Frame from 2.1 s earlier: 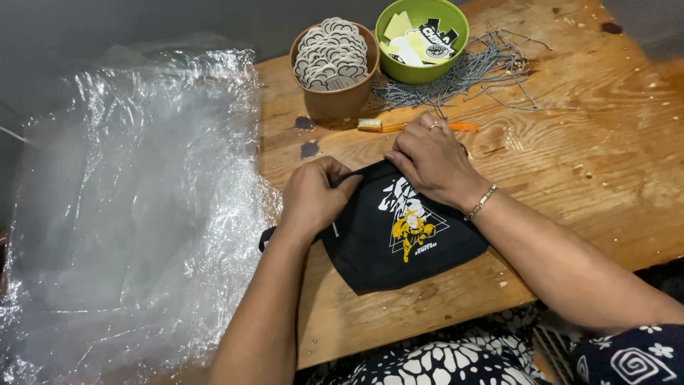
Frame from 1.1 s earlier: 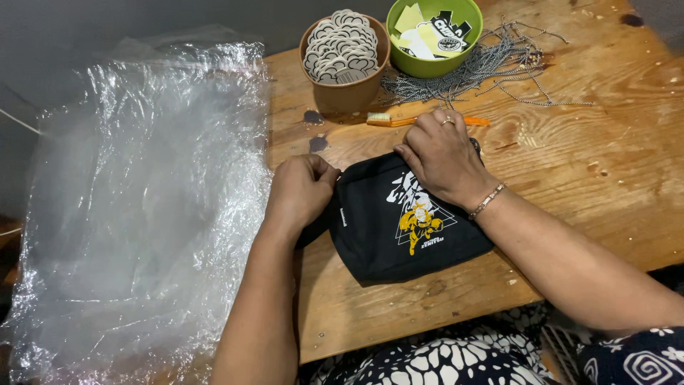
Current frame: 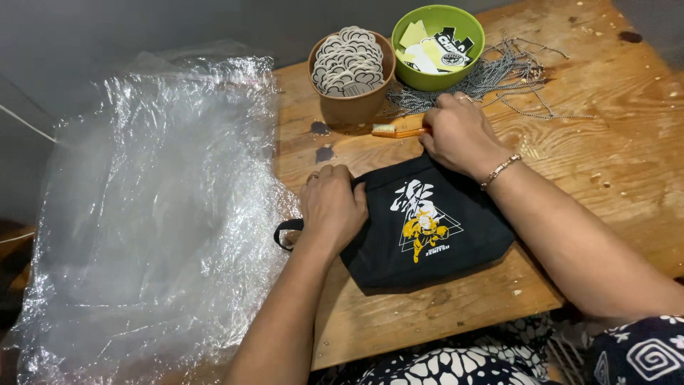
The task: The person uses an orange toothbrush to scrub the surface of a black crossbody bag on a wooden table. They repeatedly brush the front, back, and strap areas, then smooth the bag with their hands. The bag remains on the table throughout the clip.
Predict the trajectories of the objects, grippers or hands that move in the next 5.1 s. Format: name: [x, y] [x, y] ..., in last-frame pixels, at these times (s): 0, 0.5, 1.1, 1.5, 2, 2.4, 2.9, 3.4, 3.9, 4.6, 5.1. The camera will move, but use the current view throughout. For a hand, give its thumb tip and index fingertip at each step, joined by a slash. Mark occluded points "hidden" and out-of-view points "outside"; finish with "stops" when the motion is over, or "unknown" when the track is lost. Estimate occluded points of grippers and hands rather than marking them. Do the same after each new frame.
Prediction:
orange toothbrush: [420, 132] [421, 114] [394, 186] [486, 156] [469, 156] [411, 172] [411, 169] [412, 169] [425, 167] [514, 142] [518, 136]
left hand: [362, 188]/[347, 186] [445, 217]/[415, 184] [429, 223]/[402, 204] [436, 218]/[382, 171] [436, 219]/[374, 159] [435, 220]/[369, 160] [435, 220]/[368, 160] [436, 220]/[372, 160] [438, 219]/[377, 165] [437, 221]/[373, 166] [437, 216]/[365, 163]
right hand: [423, 139]/[429, 130] [423, 125]/[424, 111] [397, 185]/[398, 183] [500, 157]/[501, 155] [479, 156]/[489, 159] [418, 174]/[421, 167] [418, 170]/[423, 164] [416, 171]/[425, 163] [430, 171]/[440, 163] [523, 141]/[535, 138] [527, 135]/[546, 133]

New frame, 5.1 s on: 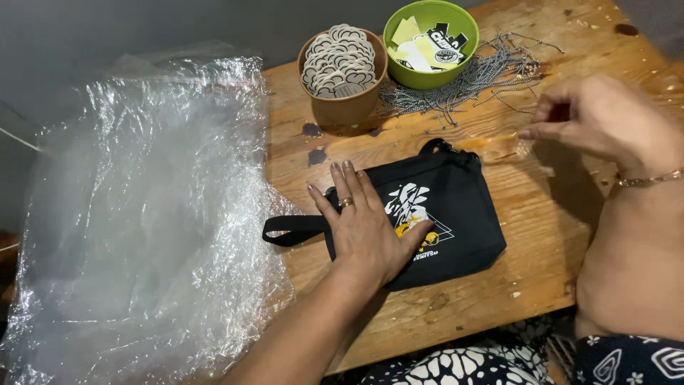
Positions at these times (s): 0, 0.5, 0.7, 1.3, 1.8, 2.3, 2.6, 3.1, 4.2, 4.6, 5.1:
black printed crossbody bag: [410, 220] [398, 215] stops
orange toothbrush: [513, 137] [458, 169] [452, 145] [432, 171] [416, 199] [416, 201] [444, 173] [409, 233] [476, 178] [466, 162] [399, 209]
left hand: [432, 220]/[358, 167] [418, 222]/[380, 160] [419, 228]/[370, 170] [421, 226]/[375, 167] [417, 227]/[375, 170] [421, 230]/[379, 175] [424, 230]/[380, 175] [387, 193]/[368, 158] [423, 212]/[393, 169] [434, 229]/[390, 176] [412, 233]/[373, 164]
right hand: [522, 136]/[541, 133] [465, 169]/[476, 164] [456, 147]/[469, 146] [449, 198]/[433, 171] [440, 240]/[409, 199] [444, 235]/[414, 206] [468, 214]/[440, 182] [443, 270]/[409, 232] [497, 210]/[472, 184] [489, 194]/[464, 171] [421, 236]/[391, 214]

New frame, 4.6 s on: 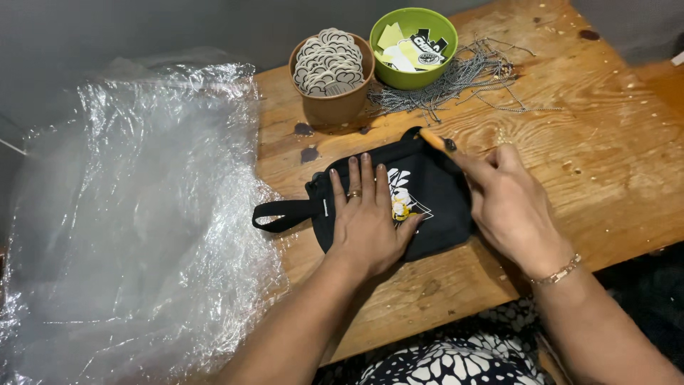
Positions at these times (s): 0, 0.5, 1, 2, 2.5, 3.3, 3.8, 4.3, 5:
orange toothbrush: [451, 153] [390, 199] [392, 181] [429, 186] [446, 184] [456, 222] [457, 227] [434, 242] [502, 174]
left hand: [424, 217]/[380, 169] [403, 224]/[364, 156] [416, 226]/[367, 156] [426, 222]/[383, 169] [425, 220]/[384, 169] [399, 186]/[374, 161] [397, 185]/[375, 161] [398, 185]/[377, 160] [408, 199]/[378, 164]
right hand: [474, 182]/[450, 162] [412, 223]/[383, 205] [412, 200]/[387, 178] [456, 216]/[431, 193] [460, 206]/[445, 188] [482, 219]/[467, 221] [483, 222]/[467, 221] [462, 234]/[440, 238] [527, 185]/[513, 170]

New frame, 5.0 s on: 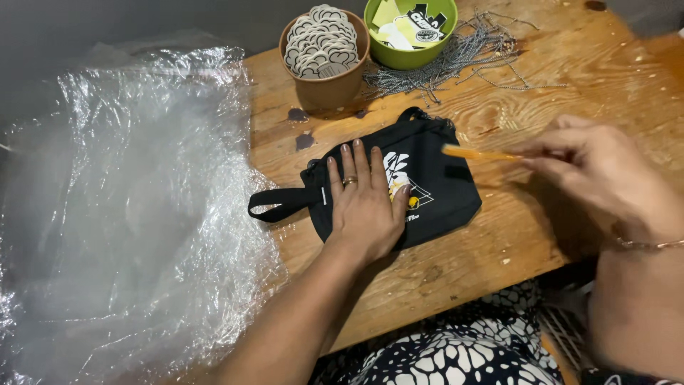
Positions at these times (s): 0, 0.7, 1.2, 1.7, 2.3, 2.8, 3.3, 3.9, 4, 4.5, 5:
black printed crossbody bag: [391, 189] [392, 190] [394, 188] [395, 192] [393, 192] [396, 189] [397, 191] [396, 196] [397, 201] [395, 208] [396, 212]
orange toothbrush: [504, 156] [466, 119] [393, 164] [366, 172] [352, 168] [425, 153] [442, 143] [426, 120] [404, 117] [386, 112] [396, 109]
left hand: [407, 185]/[375, 149] [420, 211]/[364, 148] [422, 209]/[363, 143] [424, 214]/[398, 185] [423, 207]/[396, 173] [423, 205]/[370, 149] [424, 204]/[368, 153] [424, 212]/[370, 158] [411, 193]/[368, 150] [364, 173]/[351, 163] [358, 167]/[351, 164]
right hand: [530, 167]/[515, 152] [483, 144]/[464, 122] [415, 164]/[400, 171] [375, 163]/[370, 171] [364, 164]/[354, 164] [428, 160]/[431, 163] [451, 150]/[452, 146] [440, 119]/[434, 121] [414, 113]/[412, 116] [393, 114]/[395, 115] [415, 150]/[410, 137]

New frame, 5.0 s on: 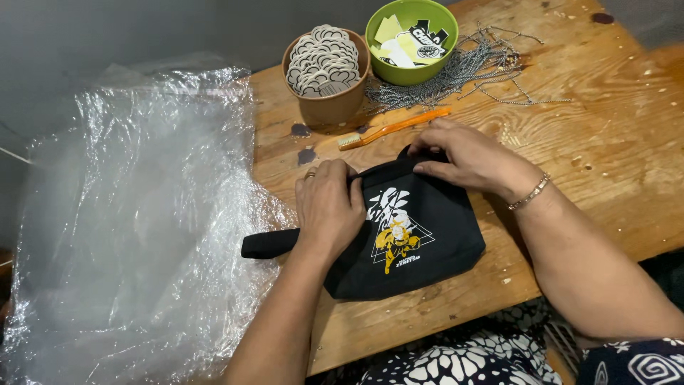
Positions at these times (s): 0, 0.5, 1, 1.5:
black printed crossbody bag: [397, 228] [403, 237] [401, 255] [407, 246]
left hand: [359, 183]/[352, 180] [373, 194]/[360, 187] [394, 198]/[381, 197] [384, 184]/[376, 171]
right hand: [415, 167]/[410, 153] [424, 188]/[417, 161] [414, 201]/[405, 187] [404, 182]/[422, 185]

